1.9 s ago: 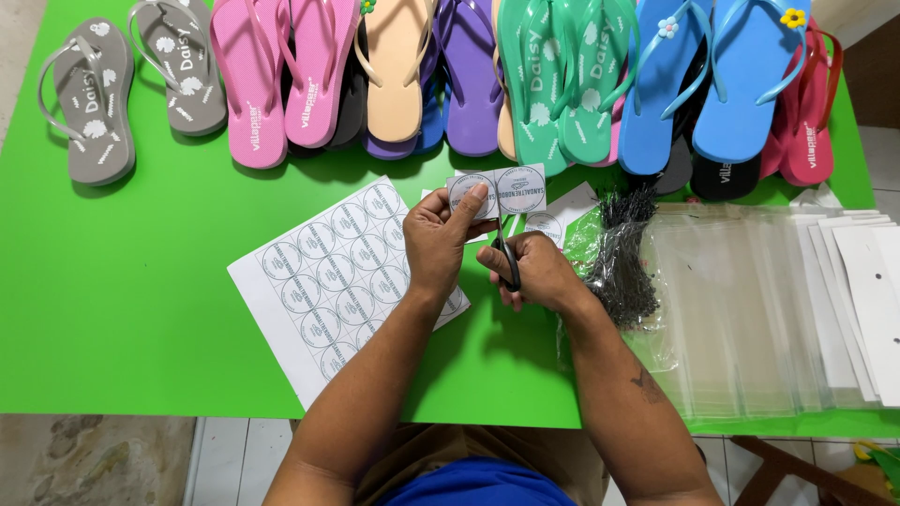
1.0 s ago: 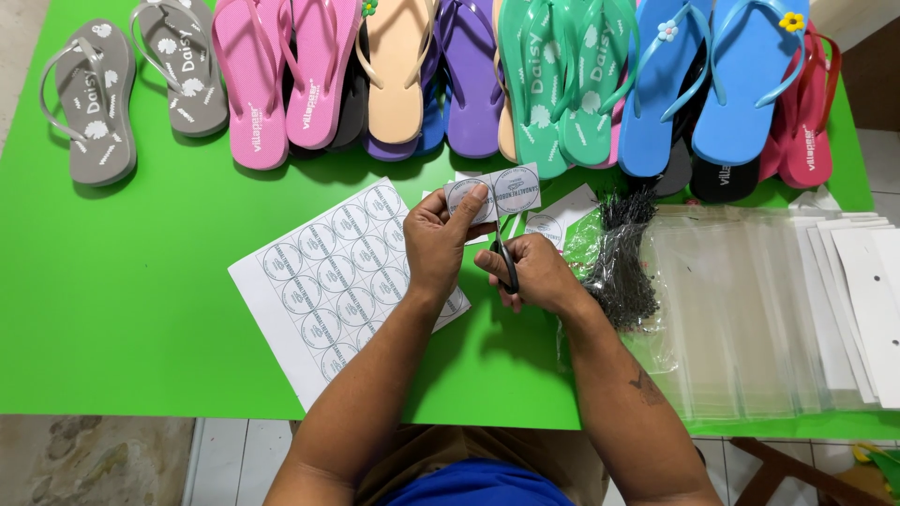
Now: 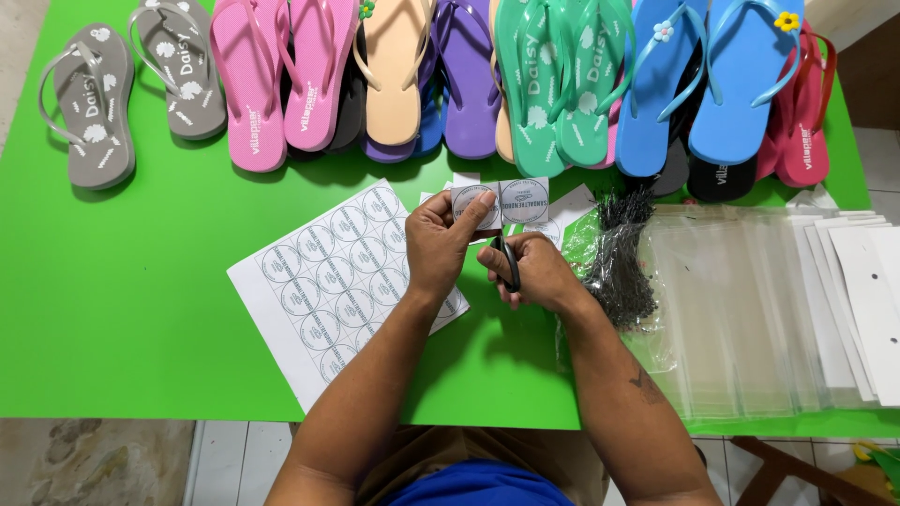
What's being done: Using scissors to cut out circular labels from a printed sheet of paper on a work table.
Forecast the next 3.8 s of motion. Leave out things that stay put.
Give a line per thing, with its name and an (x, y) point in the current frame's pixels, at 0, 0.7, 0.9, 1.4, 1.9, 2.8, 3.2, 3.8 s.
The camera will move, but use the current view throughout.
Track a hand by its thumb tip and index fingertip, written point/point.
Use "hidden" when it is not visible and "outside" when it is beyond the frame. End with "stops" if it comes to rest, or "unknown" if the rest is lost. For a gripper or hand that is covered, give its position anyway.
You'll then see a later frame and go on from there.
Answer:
black-handled scissors: (505, 247) (502, 246) (504, 246) (504, 245) (501, 245) (520, 226) (568, 209) (540, 228)
paper strip with circular labels: (499, 202) (497, 202) (501, 206) (500, 205) (495, 205) (443, 203) hidden hidden
left hand: (490, 193)/(484, 202) (489, 194)/(483, 201) (486, 201)/(479, 208) (489, 198)/(481, 207) (487, 198)/(478, 209) (452, 185)/(448, 194) (475, 195)/(446, 168) (484, 212)/(484, 209)
right hand: (474, 247)/(492, 280) (473, 248)/(494, 281) (476, 245)/(493, 278) (474, 244)/(494, 279) (471, 247)/(495, 279) (494, 214)/(493, 257) (554, 187)/(523, 202) (511, 213)/(517, 208)

